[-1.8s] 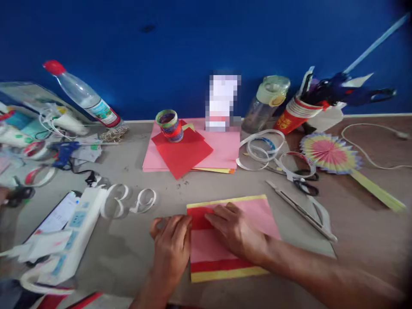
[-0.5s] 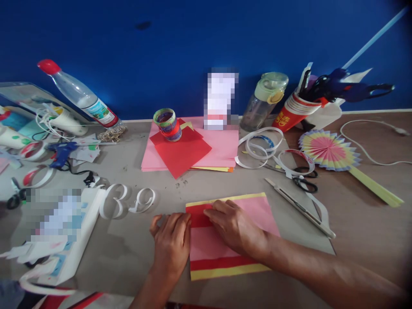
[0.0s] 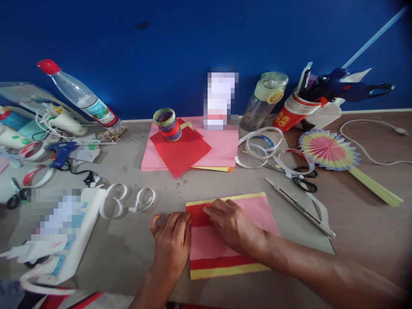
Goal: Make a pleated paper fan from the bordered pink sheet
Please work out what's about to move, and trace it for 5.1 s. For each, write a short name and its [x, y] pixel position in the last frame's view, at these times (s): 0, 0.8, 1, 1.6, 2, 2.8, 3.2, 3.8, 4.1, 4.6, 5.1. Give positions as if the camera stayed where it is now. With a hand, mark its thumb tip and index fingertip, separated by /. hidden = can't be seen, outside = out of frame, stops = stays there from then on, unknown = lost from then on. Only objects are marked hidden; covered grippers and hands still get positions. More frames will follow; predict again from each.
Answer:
pink sheet with red and yellow borders: [232, 238] [232, 238] [232, 238] [236, 246] [235, 242] [234, 237] [237, 240] [244, 233] [239, 237] [218, 239] [230, 234]
small red paper piece: [200, 215] [202, 215] [202, 216] [202, 220] [203, 214] [203, 219] [205, 217] [212, 207] [212, 213] [209, 199] [209, 199]
left hand: [187, 219]/[192, 217] [188, 218]/[192, 216] [188, 218]/[192, 216] [186, 232]/[198, 221] [188, 224]/[196, 214] [191, 238]/[199, 229] [192, 223]/[196, 211] [195, 201]/[195, 203] [193, 207]/[196, 207] [202, 217]/[207, 209] [205, 227]/[208, 220]
right hand: [213, 216]/[210, 222] [216, 216]/[215, 220] [219, 215]/[220, 221] [215, 230]/[214, 227] [221, 224]/[218, 226] [222, 226]/[220, 227] [221, 213]/[221, 221] [229, 208]/[222, 205] [230, 206]/[223, 205] [231, 235]/[222, 236] [265, 166]/[256, 167]

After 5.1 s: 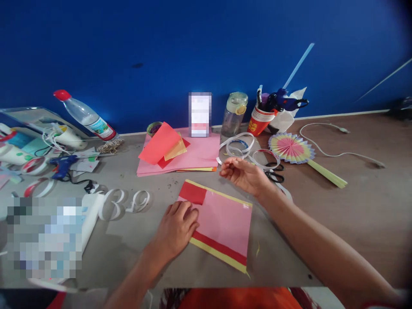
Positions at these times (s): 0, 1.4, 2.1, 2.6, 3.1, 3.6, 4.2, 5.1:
small red paper piece: [192, 193] [191, 198] [189, 201] [189, 196] [190, 193] stops
left hand: [194, 220]/[197, 214] [185, 209]/[188, 208] [182, 209]/[184, 201] [180, 198]/[182, 200] [180, 193]/[182, 195] [181, 192]/[182, 194] stops
right hand: [234, 161]/[229, 163] [208, 208]/[202, 204] [204, 200]/[203, 205] [203, 196]/[199, 198] [209, 198]/[202, 191] [210, 206]/[197, 196] [210, 208]/[196, 197] [210, 208]/[195, 193]

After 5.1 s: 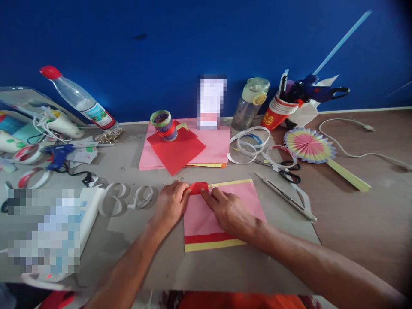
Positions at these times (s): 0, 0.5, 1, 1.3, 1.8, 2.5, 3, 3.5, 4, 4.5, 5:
small red paper piece: [198, 188] [198, 188] [197, 188] [198, 188] [196, 189] [197, 188] [200, 193] [203, 197] stops
silver utility knife: [286, 197] [286, 197] [286, 197] [286, 197] [286, 197] [277, 187] [234, 193] [232, 194] [229, 197] stops
left hand: [189, 189]/[188, 191] [188, 189]/[188, 190] [187, 190]/[188, 184] [187, 191]/[187, 184] [183, 192]/[187, 183] [186, 192]/[188, 184] [188, 193]/[191, 194] [204, 203]/[206, 193] [207, 195]/[205, 195] [201, 201]/[212, 193] [205, 219]/[208, 191]
right hand: [218, 207]/[202, 191] [217, 208]/[202, 192] [216, 207]/[202, 192] [217, 206]/[204, 192] [216, 203]/[205, 198] [288, 195]/[279, 185] [246, 200]/[232, 190] [242, 201]/[230, 192] [245, 201]/[234, 196] [243, 202]/[230, 194] [245, 201]/[230, 193]

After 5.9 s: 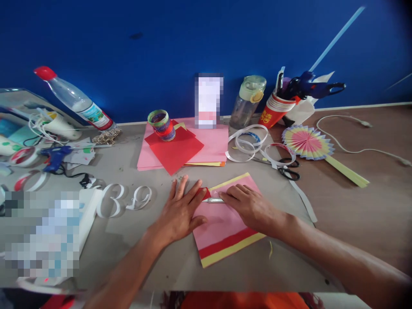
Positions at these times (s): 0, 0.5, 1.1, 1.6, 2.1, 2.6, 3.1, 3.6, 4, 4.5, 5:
small red paper piece: [203, 194] [202, 195] [194, 203] [194, 203] [195, 203] [195, 202] [193, 199] [194, 199] [197, 199] [185, 223] [208, 224]
silver utility knife: [218, 201] [210, 204] [205, 210] [205, 211] [199, 227] [252, 186] [261, 179] [272, 185] stops
left hand: [206, 222]/[207, 190] [207, 224]/[207, 190] [192, 240]/[191, 198] [185, 234]/[191, 204] [183, 230]/[189, 203] [182, 206]/[182, 206] [182, 202]/[181, 206] [185, 198]/[187, 197] [193, 190]/[195, 193] [178, 212]/[178, 212] [202, 227]/[206, 212]
right hand: [232, 203]/[218, 195] [223, 209]/[211, 202] [223, 211]/[208, 205] [222, 212]/[208, 206] [214, 227]/[200, 220] [271, 196]/[256, 185] [273, 185]/[265, 178] [214, 239]/[202, 214] [213, 240]/[202, 213] [215, 240]/[203, 214] [236, 202]/[225, 200]

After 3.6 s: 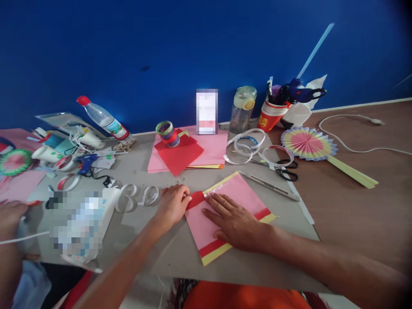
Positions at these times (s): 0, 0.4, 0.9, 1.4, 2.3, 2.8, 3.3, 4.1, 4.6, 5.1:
small red paper piece: [196, 198] [198, 198] [183, 216] [202, 217] [216, 220] [221, 219] [221, 203] [218, 196] stops
left hand: [188, 197]/[189, 197] [194, 190]/[196, 193] [178, 206]/[178, 206] [199, 220]/[201, 206] [207, 220]/[217, 218] [208, 219]/[220, 217] [205, 223]/[207, 214] [211, 226]/[217, 220] stops
right hand: [212, 235]/[202, 211] [211, 235]/[202, 210] [212, 235]/[202, 211] [227, 198]/[217, 196] [242, 200]/[226, 199] [231, 207]/[224, 208] [233, 204]/[225, 207] [228, 191]/[219, 188] stops

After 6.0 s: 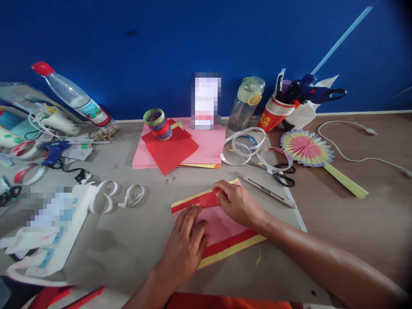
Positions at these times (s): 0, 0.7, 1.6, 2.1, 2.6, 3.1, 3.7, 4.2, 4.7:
small red paper piece: [209, 199] [208, 199] [210, 196] [212, 197] [215, 196] [216, 195] [212, 194] [211, 192] [211, 189]
left hand: [203, 233]/[208, 225] [201, 233]/[208, 222] [216, 238]/[214, 206] [213, 235]/[213, 206] [213, 237]/[213, 206] [215, 237]/[214, 206] [201, 209]/[208, 202] [206, 204]/[207, 200] [203, 193]/[205, 194]
right hand: [221, 193]/[213, 191] [217, 194]/[214, 193] [214, 192]/[216, 194] [220, 190]/[220, 191] [224, 187]/[223, 188] [238, 178]/[231, 176] [222, 198]/[224, 199] [219, 191]/[221, 195] [220, 197]/[218, 196]

